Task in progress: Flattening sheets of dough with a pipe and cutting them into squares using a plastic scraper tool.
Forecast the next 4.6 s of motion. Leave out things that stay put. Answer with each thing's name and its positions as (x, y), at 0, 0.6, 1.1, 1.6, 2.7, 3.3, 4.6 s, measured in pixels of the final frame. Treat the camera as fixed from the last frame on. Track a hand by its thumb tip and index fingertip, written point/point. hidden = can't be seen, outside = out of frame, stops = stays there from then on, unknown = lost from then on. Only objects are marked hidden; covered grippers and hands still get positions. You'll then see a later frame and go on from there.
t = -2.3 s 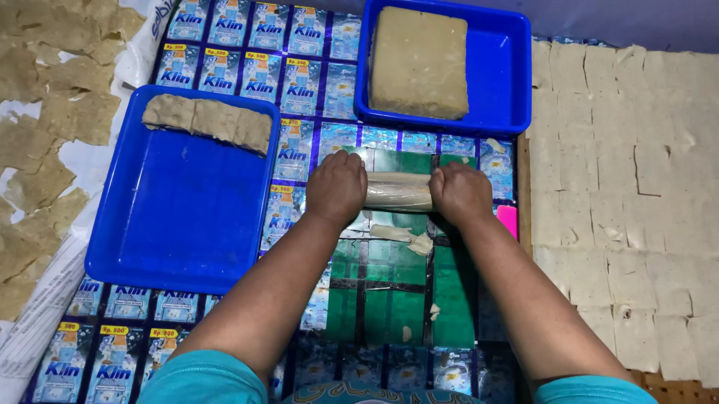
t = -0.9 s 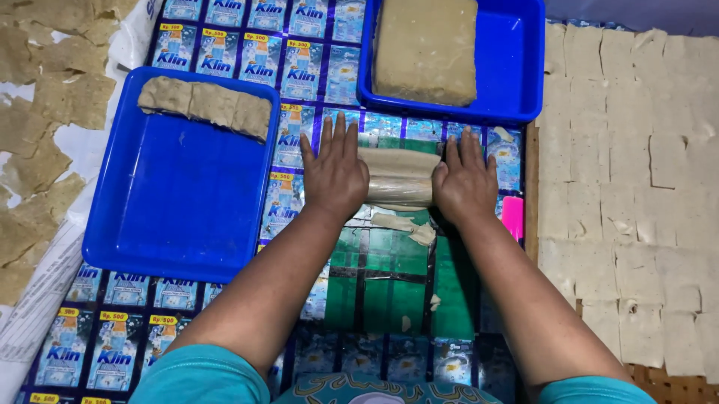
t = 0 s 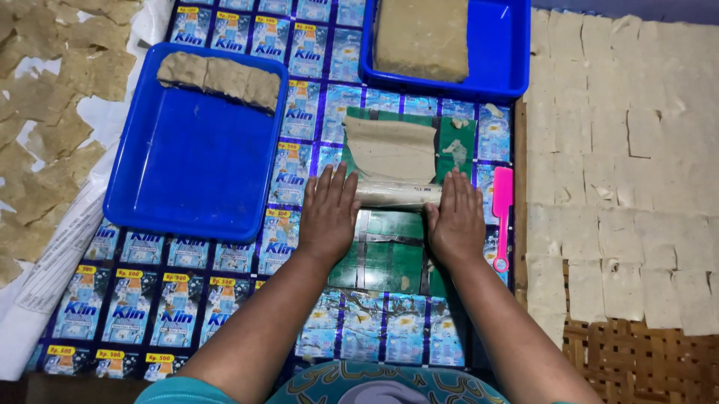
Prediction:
white plastic pipe: (395, 194) (387, 155) (383, 129) (385, 137) (386, 191) (399, 185) (393, 145)
left hand: (360, 201)/(355, 173) (358, 121)/(348, 97) (348, 76)/(334, 52) (342, 97)/(333, 60) (348, 196)/(343, 169) (354, 195)/(360, 163) (377, 126)/(368, 130)
right hand: (428, 206)/(449, 176) (423, 132)/(429, 104) (422, 87)/(436, 53) (419, 101)/(431, 65) (422, 198)/(435, 168) (448, 204)/(446, 174) (411, 123)/(418, 138)

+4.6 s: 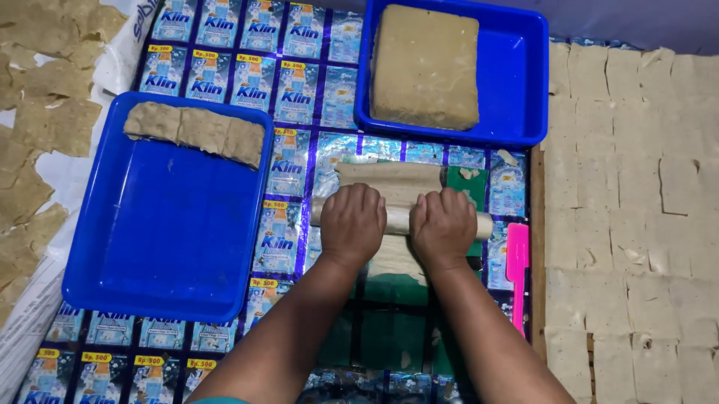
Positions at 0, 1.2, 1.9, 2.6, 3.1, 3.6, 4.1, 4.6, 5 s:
white plastic pipe: (401, 219) (401, 219) (401, 240) (399, 280) (411, 321) (318, 238) (335, 235) (329, 231) (309, 225)
pink plastic scraper: (518, 275) (518, 275) (518, 275) (518, 275) (518, 275) (490, 268) (464, 271) (449, 268) (452, 248)
left hand: (384, 199)/(373, 200) (380, 216)/(374, 188) (358, 206)/(359, 173) (360, 273)/(356, 242) (372, 331)/(371, 307) (333, 297)/(304, 266) (347, 302)/(356, 282) (343, 297)/(355, 281) (336, 289)/(340, 271)
right hand: (421, 195)/(429, 208) (410, 212)/(430, 180) (432, 206)/(447, 175) (428, 276)/(453, 244) (510, 297)/(511, 296) (493, 320)/(511, 302) (466, 330)/(471, 327) (448, 326)/(453, 317) (450, 295)/(451, 295)

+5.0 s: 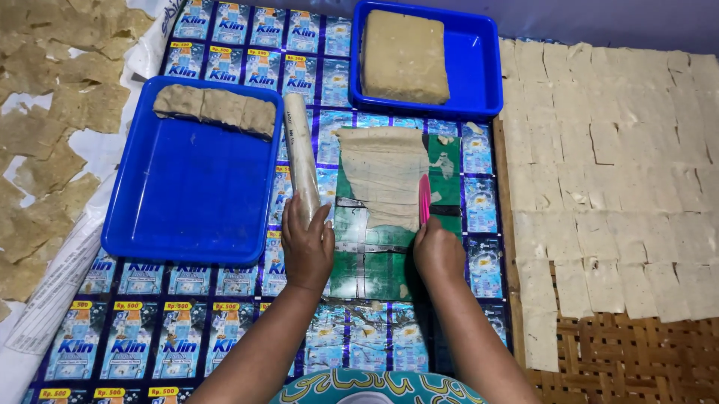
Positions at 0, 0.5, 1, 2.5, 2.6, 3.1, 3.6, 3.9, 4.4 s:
pink plastic scraper: (425, 211) (422, 179) (487, 244) (474, 269) (473, 268) (468, 261) (383, 241) (379, 239) (376, 212)
left hand: (328, 223)/(330, 207) (332, 240)/(302, 213) (321, 292)/(304, 263) (340, 294)/(332, 314) (341, 294)/(332, 312) (341, 292)/(319, 313) (369, 274)/(366, 241) (365, 276)/(366, 240) (361, 278)/(362, 240)
right hand: (425, 227)/(426, 233) (423, 194)/(425, 201) (473, 264)/(481, 266) (456, 285)/(459, 296) (456, 285)/(459, 296) (473, 277)/(469, 276) (383, 257)/(389, 257) (376, 252)/(383, 255) (374, 227)/(381, 230)

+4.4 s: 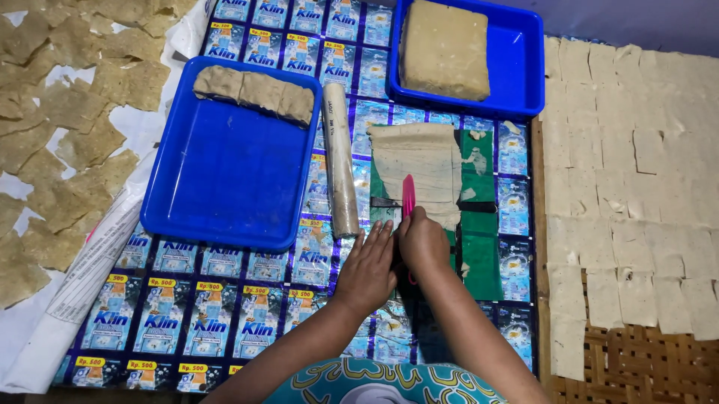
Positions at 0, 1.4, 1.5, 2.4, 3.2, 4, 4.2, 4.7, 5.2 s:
pink plastic scraper: (409, 206) (509, 173) (526, 174) (503, 271) (510, 264) (494, 211) (488, 208) (469, 204) (435, 201)
left hand: (392, 271)/(395, 233) (406, 265)/(400, 235) (412, 275)/(407, 243) (387, 299)/(377, 280) (403, 290)/(395, 272) (437, 265)/(429, 232) stops
right hand: (407, 220)/(413, 224) (511, 178)/(519, 176) (506, 193)/(530, 188) (499, 286)/(497, 288) (503, 277)/(515, 269) (502, 215)/(499, 214) (494, 212)/(494, 214) (472, 206)/(474, 207) (436, 205)/(437, 204)

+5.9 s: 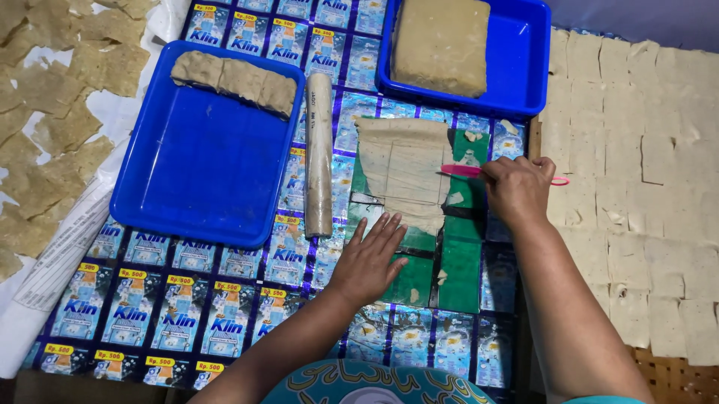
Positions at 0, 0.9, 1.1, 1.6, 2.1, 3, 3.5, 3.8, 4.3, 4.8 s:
pink plastic scraper: (481, 172) (448, 164) (433, 161) (472, 171) (472, 214) (480, 210) (442, 240) (411, 248) (419, 243) (470, 210)
crumpled dough offcut: (413, 217) (413, 217) (413, 217) (413, 217) (413, 217) (413, 217) (418, 219) (399, 224) (398, 226) (411, 221)
left hand: (409, 261)/(405, 227) (407, 259)/(404, 225) (406, 258)/(403, 225) (406, 260)/(403, 226) (406, 259)/(404, 227) (406, 261)/(404, 228) (408, 263)/(404, 225) (407, 264)/(389, 217) (405, 262)/(390, 219) (425, 227)/(415, 185)
right hand: (488, 176)/(486, 177) (453, 166)/(453, 166) (438, 163)/(437, 164) (487, 196)/(478, 174) (477, 224)/(463, 216) (477, 218)/(477, 230) (440, 252)/(443, 259) (420, 276)/(416, 257) (426, 268)/(426, 255) (486, 225)/(469, 219)

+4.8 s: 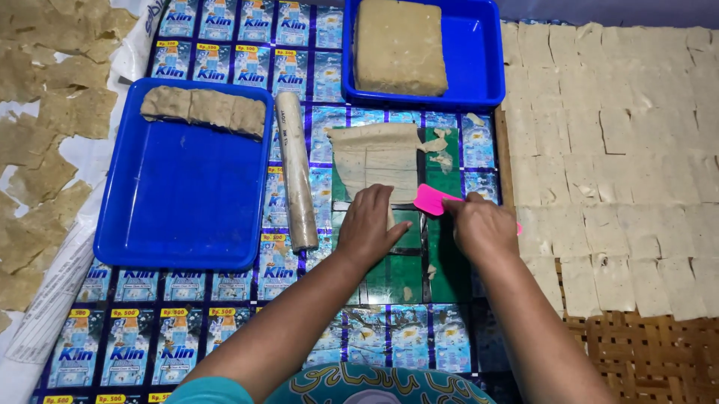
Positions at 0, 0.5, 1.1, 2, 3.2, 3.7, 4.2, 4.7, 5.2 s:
pink plastic scraper: (445, 204) (449, 187) (448, 206) hidden (460, 213) stops
cut square of dough: (395, 185) (402, 187) (365, 180) (404, 204) (605, 307) (605, 338) (606, 347) stops
left hand: (406, 227)/(391, 188) (406, 189)/(398, 186) (353, 170)/(344, 147) (373, 196)/(368, 175) (475, 323)/(482, 290) (474, 323)/(481, 288) (474, 322)/(477, 288) (476, 332)/(477, 287) (393, 300)/(386, 267)
right hand: (462, 216)/(446, 214) (466, 212)/(454, 205) (449, 228)/(456, 200) (436, 198)/(433, 192) (617, 333)/(626, 332) (611, 361)/(617, 359) (610, 375)/(612, 366) (602, 368)/(604, 355) (472, 244)/(470, 227)

